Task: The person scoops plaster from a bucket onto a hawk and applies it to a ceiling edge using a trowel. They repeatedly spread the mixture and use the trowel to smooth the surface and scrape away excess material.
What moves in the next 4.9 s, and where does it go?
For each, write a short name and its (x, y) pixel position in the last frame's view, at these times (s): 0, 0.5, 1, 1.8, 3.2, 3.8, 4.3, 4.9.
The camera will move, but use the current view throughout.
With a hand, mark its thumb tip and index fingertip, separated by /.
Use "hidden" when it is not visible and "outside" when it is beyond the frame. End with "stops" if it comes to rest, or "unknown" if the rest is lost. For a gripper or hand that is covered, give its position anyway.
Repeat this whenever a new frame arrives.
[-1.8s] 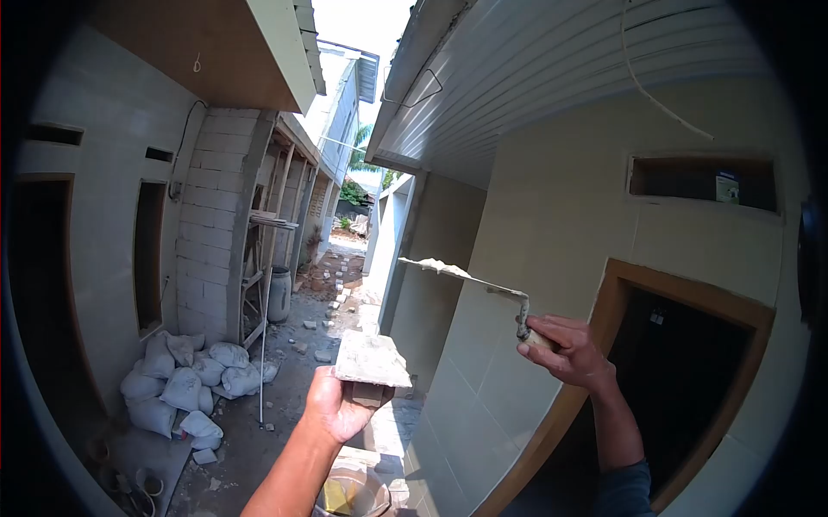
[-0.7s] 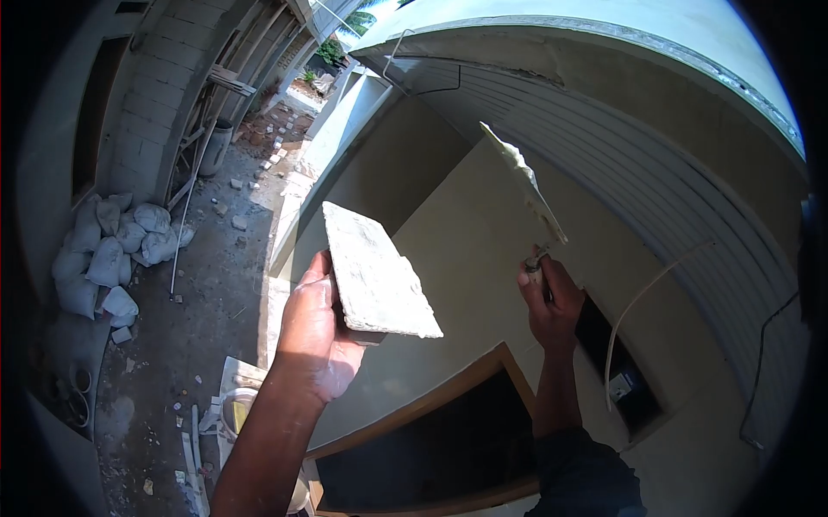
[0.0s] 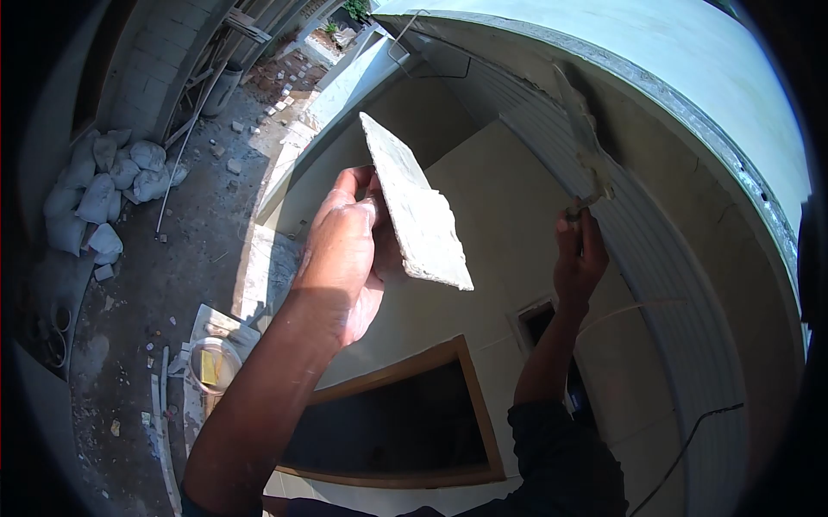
rectangular plaster hawk: (417, 213) (527, 161) (477, 182) (306, 275) (297, 241) (423, 168) (523, 150) (433, 201)
pointed trowel with wooden handle: (589, 149) (595, 173) (628, 172) (385, 302) (382, 298) (512, 180) (627, 179) (573, 149)
left hand: (377, 201)/(389, 154) (486, 142)/(506, 128) (439, 167)/(454, 139) (262, 250)/(314, 231) (270, 226)/(292, 191) (390, 162)/(400, 120) (492, 142)/(502, 115) (395, 208)/(403, 156)
right hand: (562, 217)/(573, 201) (572, 249)/(579, 238) (571, 244)/(588, 226) (458, 331)/(432, 358) (422, 331)/(428, 325) (500, 255)/(516, 238) (581, 245)/(595, 227) (532, 214)/(549, 199)

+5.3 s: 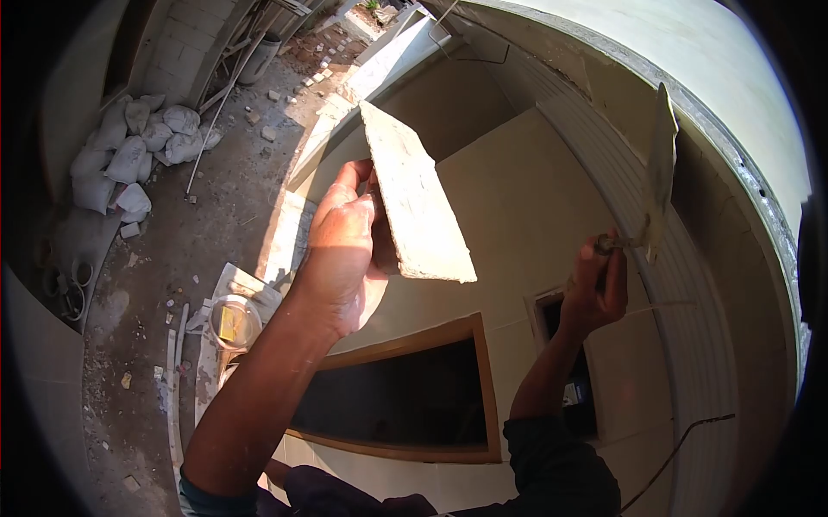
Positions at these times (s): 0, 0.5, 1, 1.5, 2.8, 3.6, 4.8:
rectangular plaster hawk: (414, 200) (408, 211) (388, 233) (387, 270) (318, 372) (318, 364) (277, 408)
pointed trowel with wooden handle: (659, 187) (615, 136) (601, 133) (632, 141) (597, 133) (572, 171) (607, 146)
left hand: (382, 194)/(393, 148) (377, 203)/(388, 161) (357, 231)/(371, 182) (351, 266)/(359, 209) (290, 377)/(290, 326) (270, 353)/(303, 330) (248, 408)/(254, 376)
right hand: (587, 239)/(607, 225) (578, 201)/(593, 188) (569, 194)/(582, 184) (592, 215)/(607, 200) (571, 195)/(583, 187) (554, 260)/(569, 239) (577, 215)/(592, 199)

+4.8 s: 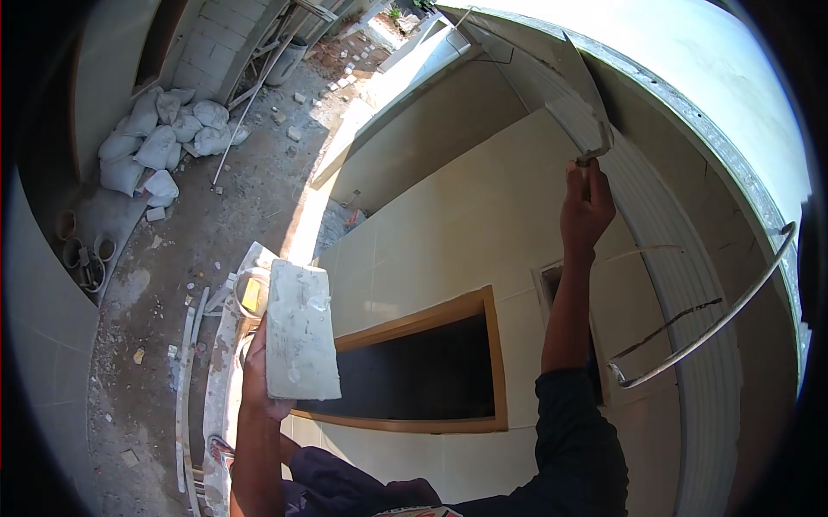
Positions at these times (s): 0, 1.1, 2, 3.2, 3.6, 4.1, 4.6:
rectangular plaster hawk: (300, 332) (384, 302) (323, 226) (648, 138) (541, 108) (620, 129) (548, 111)
pointed trowel with wooden handle: (591, 107) (433, 236) (414, 308) (463, 379) (454, 376) (451, 387) (441, 388)
left hand: (272, 327)/(282, 301) (366, 274)/(372, 231) (295, 221)/(318, 205) (633, 180)/(627, 126) (535, 131)/(536, 93) (600, 166)/(608, 122) (546, 134)/(544, 96)
right hand: (573, 164)/(585, 153) (442, 283)/(449, 270) (463, 343)/(443, 359) (488, 406)/(466, 412) (479, 408)/(461, 413) (474, 416)/(457, 421) (467, 416)/(449, 420)

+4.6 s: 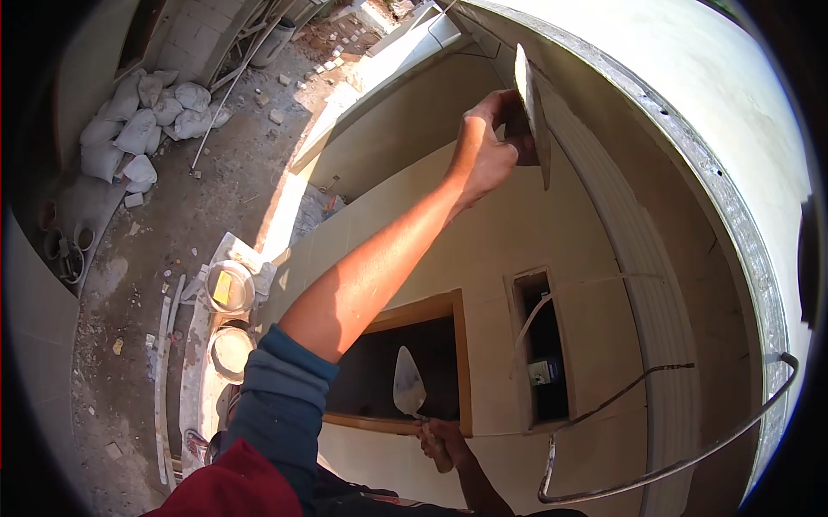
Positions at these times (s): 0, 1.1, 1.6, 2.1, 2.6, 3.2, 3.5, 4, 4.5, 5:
rectangular plaster hawk: (532, 116) (229, 308) (248, 433) stops
pointed trowel with wooden handle: (409, 389) (499, 211) (575, 119) (561, 196) (531, 165) (560, 177) (587, 166) (600, 188) (627, 221) (641, 223)
left hand: (527, 141)/(529, 99) (224, 340)/(215, 295) (241, 442)/(237, 421) (237, 439)/(236, 421) (237, 442)/(235, 424) (242, 445)/(241, 429) (242, 445)/(241, 430) (244, 446)/(243, 432) (246, 449)/(246, 436) (248, 452)/(248, 438)
right hand: (434, 419)/(416, 421) (485, 280)/(484, 261) (547, 176)/(550, 167) (548, 250)/(529, 238) (525, 212)/(497, 194) (530, 223)/(546, 213) (560, 218)/(577, 209) (561, 235)/(577, 228) (571, 260)/(587, 254) (580, 269)/(596, 252)

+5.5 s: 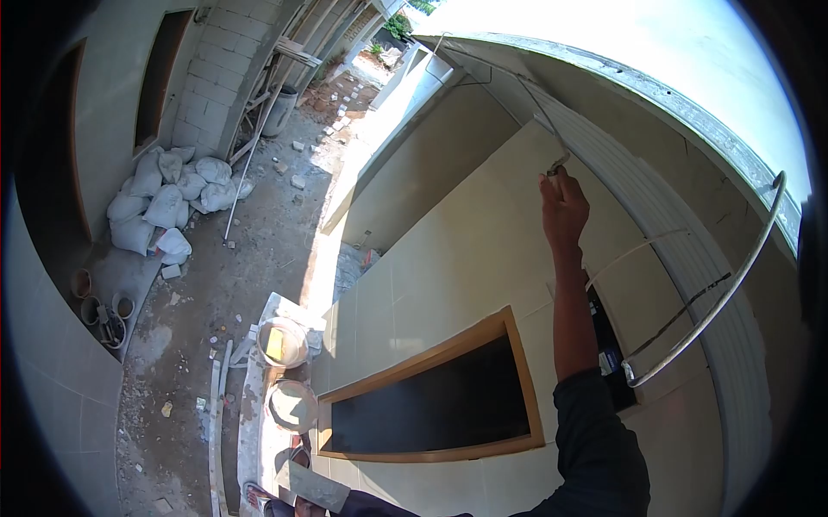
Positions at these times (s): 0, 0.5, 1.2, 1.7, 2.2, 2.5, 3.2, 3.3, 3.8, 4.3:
rectangular plaster hawk: (313, 487) (314, 485) (305, 357) (398, 413) (311, 467) (304, 474) (307, 479) stops
pointed trowel with wooden handle: (550, 127) (659, 205) (402, 412) (496, 263) (628, 153) (609, 164) (602, 145) (625, 161) (583, 131) (546, 109)
left hand: (316, 501)/(313, 486) (315, 498)/(309, 479) (304, 380)/(298, 346) (363, 435)/(388, 411) (306, 478)/(310, 459) (307, 484)/(310, 469) stops
right hand: (544, 176)/(555, 166) (611, 250)/(621, 237) (442, 422)/(443, 410) (492, 302)/(504, 286) (600, 216)/(613, 203) (589, 228)/(600, 220) (583, 207)/(597, 190) (594, 218)/(609, 201) (568, 187)/(579, 178) (535, 163)/(546, 152)

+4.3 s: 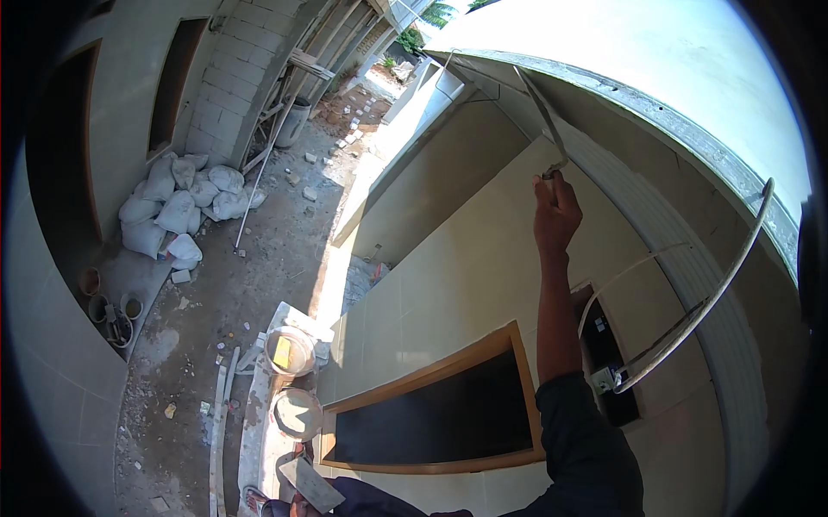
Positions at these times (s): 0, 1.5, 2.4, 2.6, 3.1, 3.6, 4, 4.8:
rectangular plaster hawk: (310, 485) (312, 485) (308, 501) (309, 502) (315, 511) (324, 409) (273, 419) (346, 468)
pointed trowel with wooden handle: (549, 125) (547, 137) (595, 172) (642, 192) (613, 167) (376, 343) (350, 446) (414, 429)
left hand: (308, 491)/(308, 481) (308, 493)/(309, 483) (301, 510)/(302, 494) (300, 514)/(302, 497) outside/(300, 501) (301, 421)/(312, 398) (244, 430)/(272, 407) (318, 486)/(324, 448)
right hand: (538, 179)/(549, 168) (544, 191)/(554, 179) (582, 232)/(598, 214) (607, 251)/(617, 242) (592, 228)/(608, 213) (436, 387)/(415, 397) (411, 456)/(407, 474) (456, 452)/(458, 443)

